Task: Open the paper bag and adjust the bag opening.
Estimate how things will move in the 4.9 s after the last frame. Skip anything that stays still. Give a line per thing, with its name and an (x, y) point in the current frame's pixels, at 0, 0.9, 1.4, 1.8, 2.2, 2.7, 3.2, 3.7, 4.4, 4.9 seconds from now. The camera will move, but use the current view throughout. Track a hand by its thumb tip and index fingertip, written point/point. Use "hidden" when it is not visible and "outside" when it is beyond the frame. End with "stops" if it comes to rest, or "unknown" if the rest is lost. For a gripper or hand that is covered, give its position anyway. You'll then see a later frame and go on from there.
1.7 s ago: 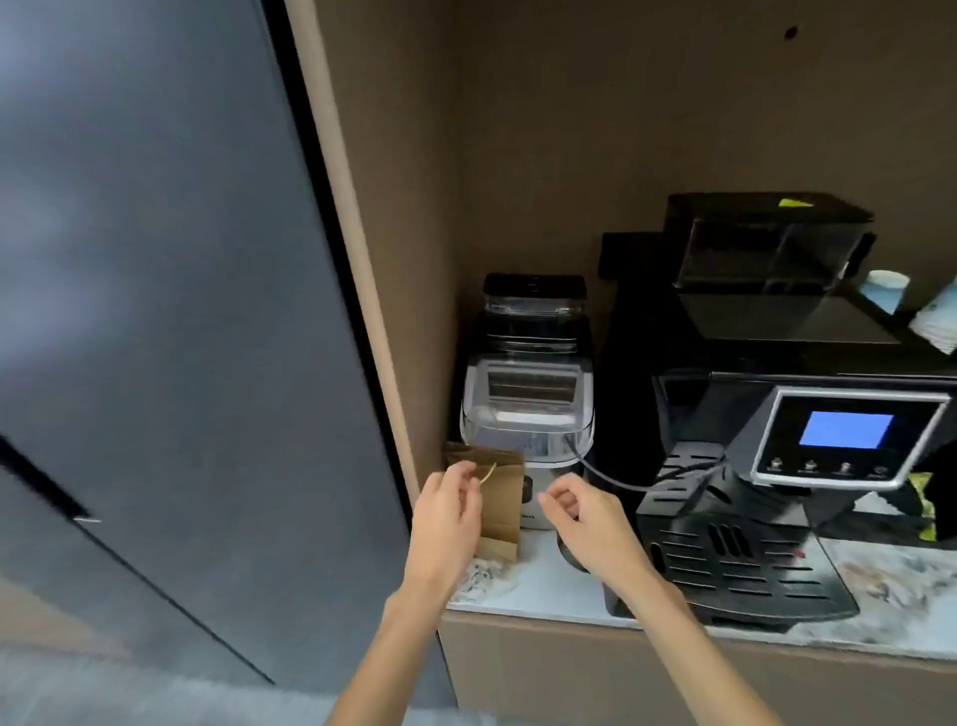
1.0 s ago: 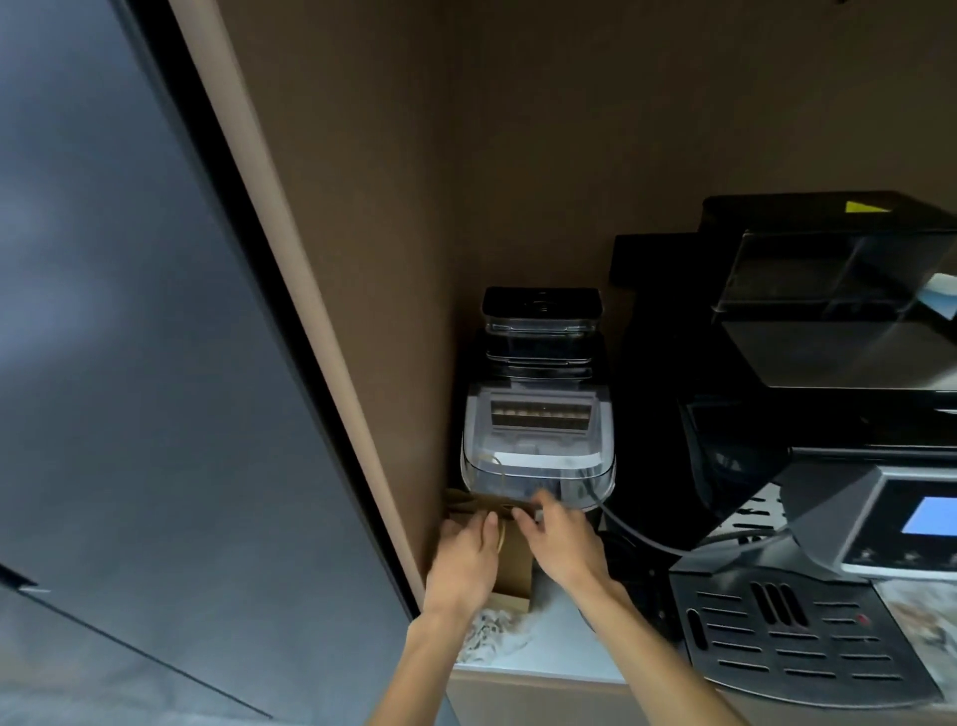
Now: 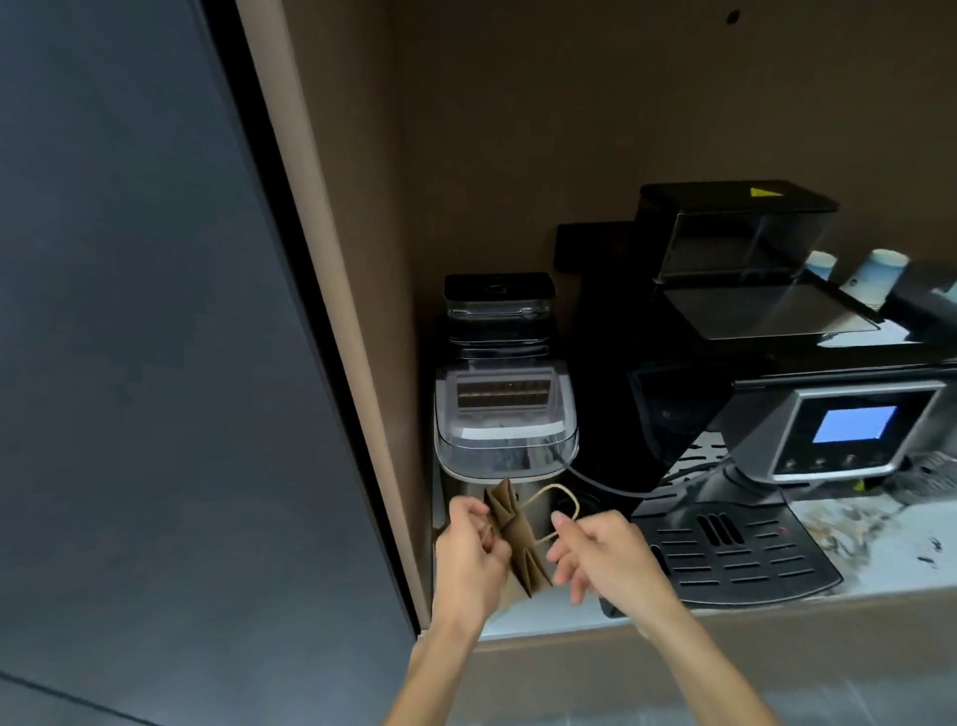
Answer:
brown paper bag: (513, 546) (515, 563) (531, 588) (562, 602) (551, 601) (539, 590) (578, 606) (656, 684) outside outside
left hand: (490, 542)/(487, 514) (539, 617)/(545, 596) (556, 655)/(579, 598) (483, 590)/(515, 512) (486, 590)/(503, 519) (495, 583)/(511, 516) (526, 613)/(536, 561) (589, 661)/(585, 659) outside outside
right hand: (555, 515)/(554, 566) (552, 601)/(523, 607) (626, 694)/(601, 678) unknown

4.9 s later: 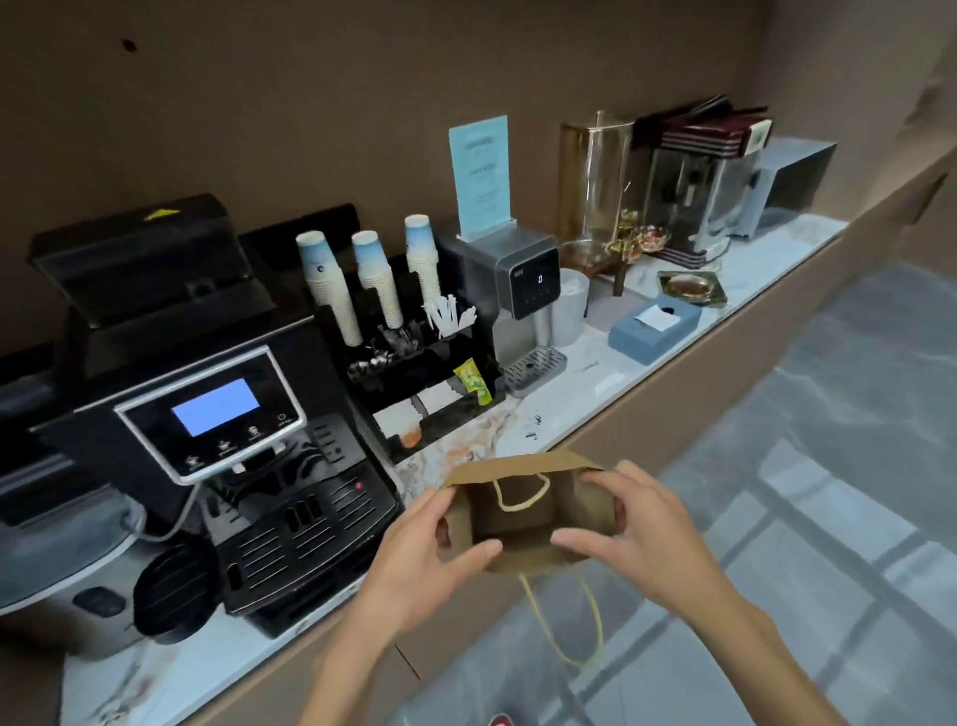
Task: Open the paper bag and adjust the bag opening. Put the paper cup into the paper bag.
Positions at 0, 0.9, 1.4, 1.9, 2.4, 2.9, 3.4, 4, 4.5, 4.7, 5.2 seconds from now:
brown paper bag: (523, 516) (473, 404) (459, 393) (452, 377) stops
blue and white paper cup: (317, 256) (317, 256) (317, 256) (317, 256) (317, 256) (317, 256) (315, 251) (313, 248) (328, 197) (360, 207) (401, 262)
left hand: (501, 542)/(478, 476) (466, 430)/(436, 401) (451, 418)/(424, 393) (447, 408)/(419, 382) (444, 392)/(407, 370) (450, 388)/(406, 374) stops
right hand: (549, 542)/(570, 479) (501, 411)/(502, 388) (488, 386)/(475, 377) (475, 366)/(455, 351) (464, 366)/(445, 346) (418, 294)/(409, 286) (301, 246)/(309, 237) (299, 236)/(311, 236) (330, 177)/(338, 174) (370, 186)/(369, 184) (419, 262)/(418, 256)

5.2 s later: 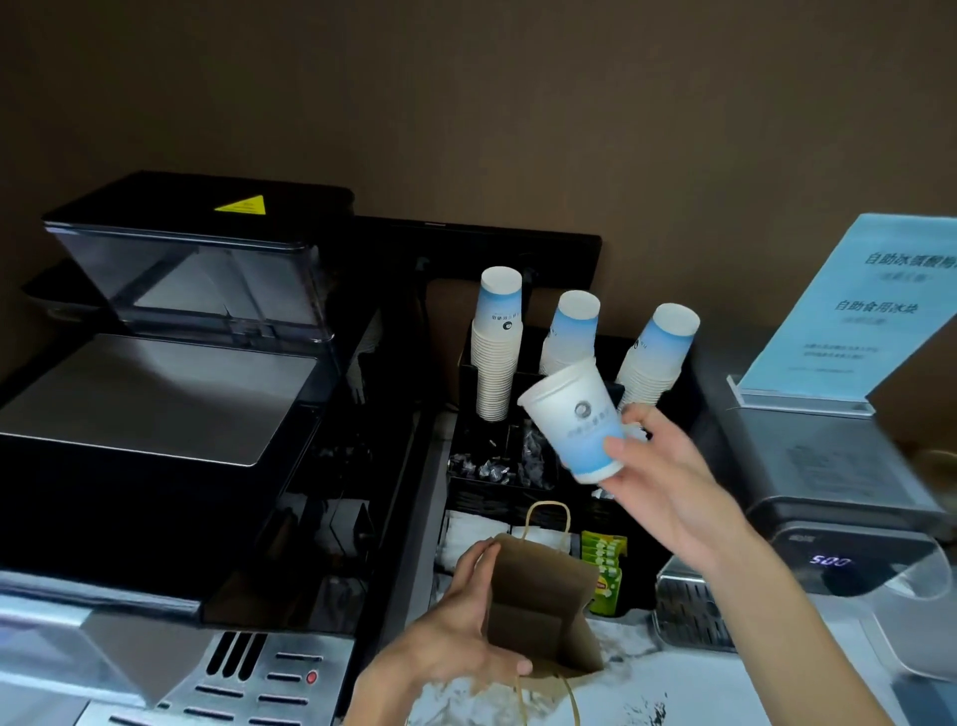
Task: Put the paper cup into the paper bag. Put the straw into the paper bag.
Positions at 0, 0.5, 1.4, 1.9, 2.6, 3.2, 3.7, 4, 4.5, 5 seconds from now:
brown paper bag: (541, 609) (530, 628) (548, 615) (553, 606) (543, 604) (539, 605) (535, 602) (535, 600) (542, 603) (545, 605)
blue and white paper cup: (577, 422) (562, 557) (525, 607) hidden hidden (505, 624) stops
wrapped dark straw: hidden hidden hidden hidden hidden hidden hidden hidden (519, 415) (581, 518)
right hand: (604, 452)/(614, 429) (562, 594)/(577, 538) (546, 641)/(532, 590) (527, 636)/(505, 600) (502, 643)/(482, 586) (544, 557)/(524, 514) (492, 441)/(499, 437) (497, 437)/(493, 442) (560, 383)/(560, 384) (653, 436)/(633, 444)

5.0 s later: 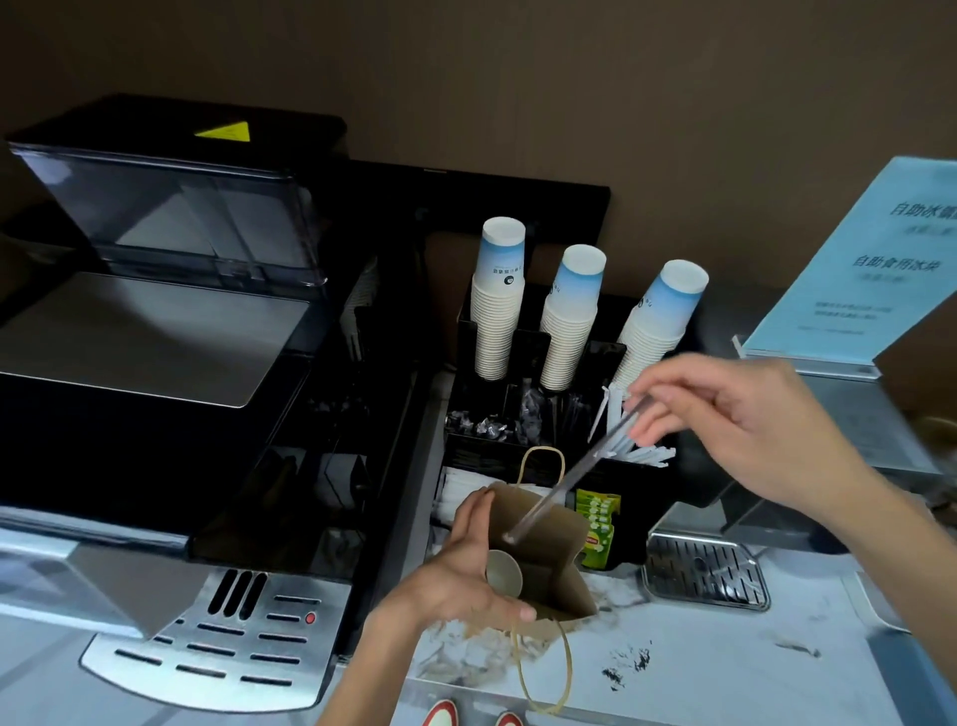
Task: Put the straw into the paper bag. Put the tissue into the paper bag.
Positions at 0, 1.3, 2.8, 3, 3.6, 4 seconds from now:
brown paper bag: (538, 557) (541, 561) (616, 600) (620, 599) (639, 589) (650, 589)
blue and white paper cup: (502, 575) hidden (584, 606) (594, 606) (631, 612) (643, 612)
left hand: (533, 613)/(489, 485) (532, 616)/(485, 485) (611, 666)/(575, 510) (621, 654)/(578, 511) (649, 648)/(590, 510) (661, 655)/(597, 514)
right hand: (655, 390)/(634, 397) (513, 583)/(498, 563) (874, 685)/(870, 668) outside outside outside

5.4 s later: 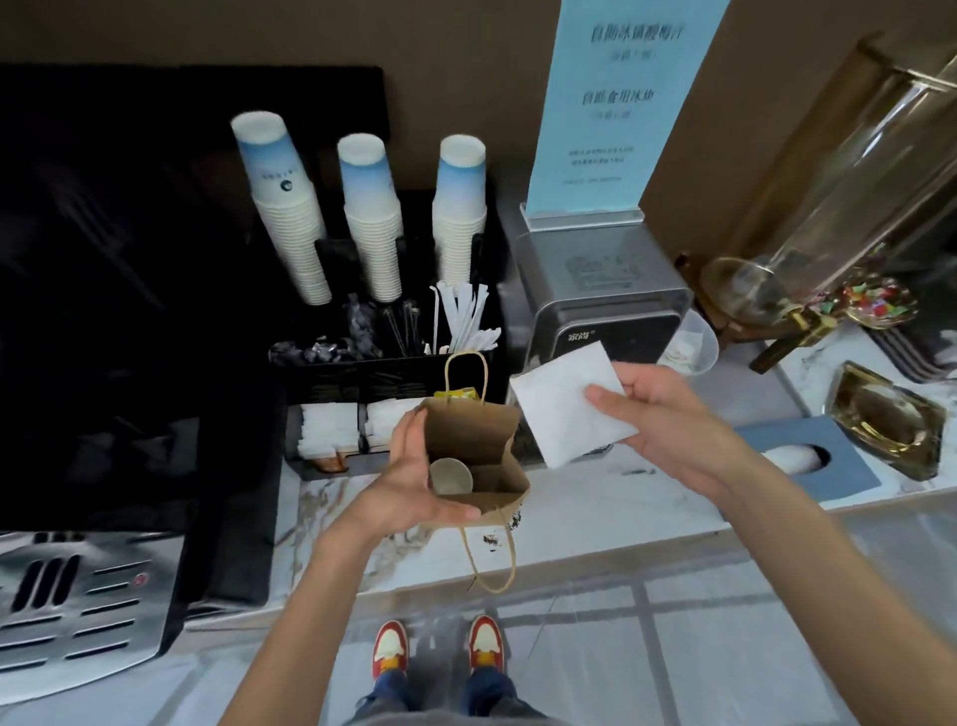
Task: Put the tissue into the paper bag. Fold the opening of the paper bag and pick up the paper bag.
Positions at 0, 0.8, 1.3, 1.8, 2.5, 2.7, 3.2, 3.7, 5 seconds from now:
brown paper bag: (473, 461) (485, 455) (483, 435) (486, 436) (481, 451) (477, 453) (471, 463) (471, 468) (475, 479)
white tissue: (571, 404) hidden hidden hidden (459, 456) (463, 455) (472, 463) hidden hidden
left hand: (477, 514)/(421, 407) (489, 509)/(425, 403) (487, 503)/(426, 397) (489, 503)/(425, 397) (488, 484)/(432, 398) (478, 477)/(438, 393) (464, 494)/(416, 428) (467, 471)/(464, 445) (450, 487)/(434, 417)
right hand: (586, 390)/(561, 386) (472, 454)/(469, 453) (476, 427)/(478, 430) (469, 432)/(470, 425) (576, 438)/(558, 426) (545, 505)/(541, 463) (497, 500)/(503, 458) (490, 471)/(498, 461) (499, 474)/(492, 456)

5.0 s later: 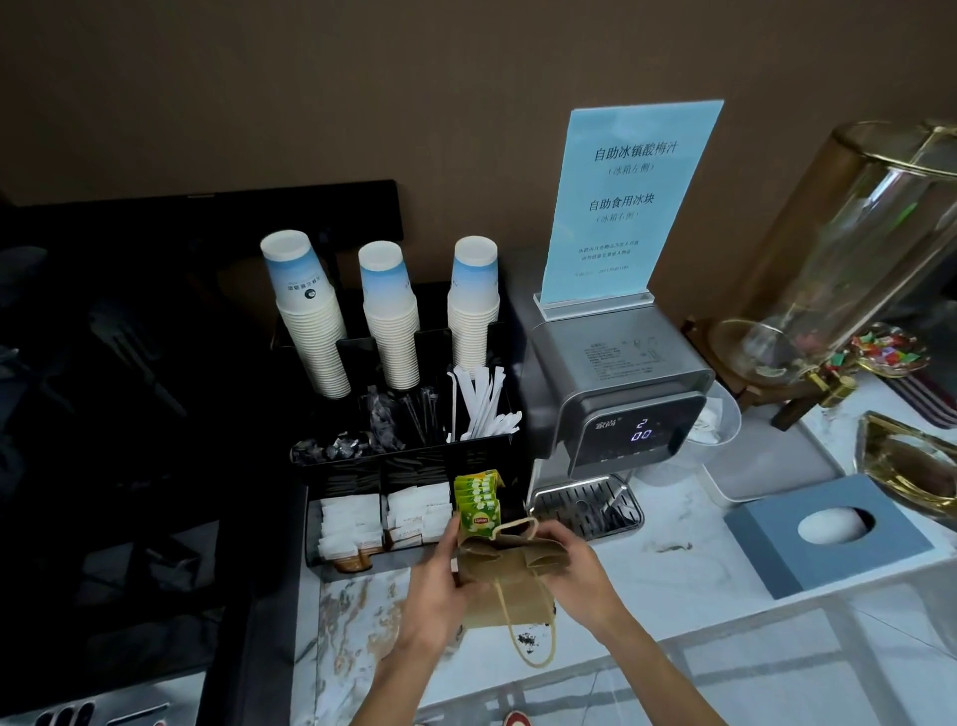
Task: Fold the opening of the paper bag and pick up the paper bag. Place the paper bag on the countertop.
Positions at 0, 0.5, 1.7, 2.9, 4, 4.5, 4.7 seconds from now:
brown paper bag: (507, 576) (512, 598) (531, 680) outside outside outside outside
left hand: (481, 587)/(459, 510) (480, 546)/(483, 519) (531, 592)/(525, 540) outside outside outside outside
right hand: (532, 568)/(524, 550) (531, 535)/(518, 522) (555, 611)/(573, 583) outside outside outside outside

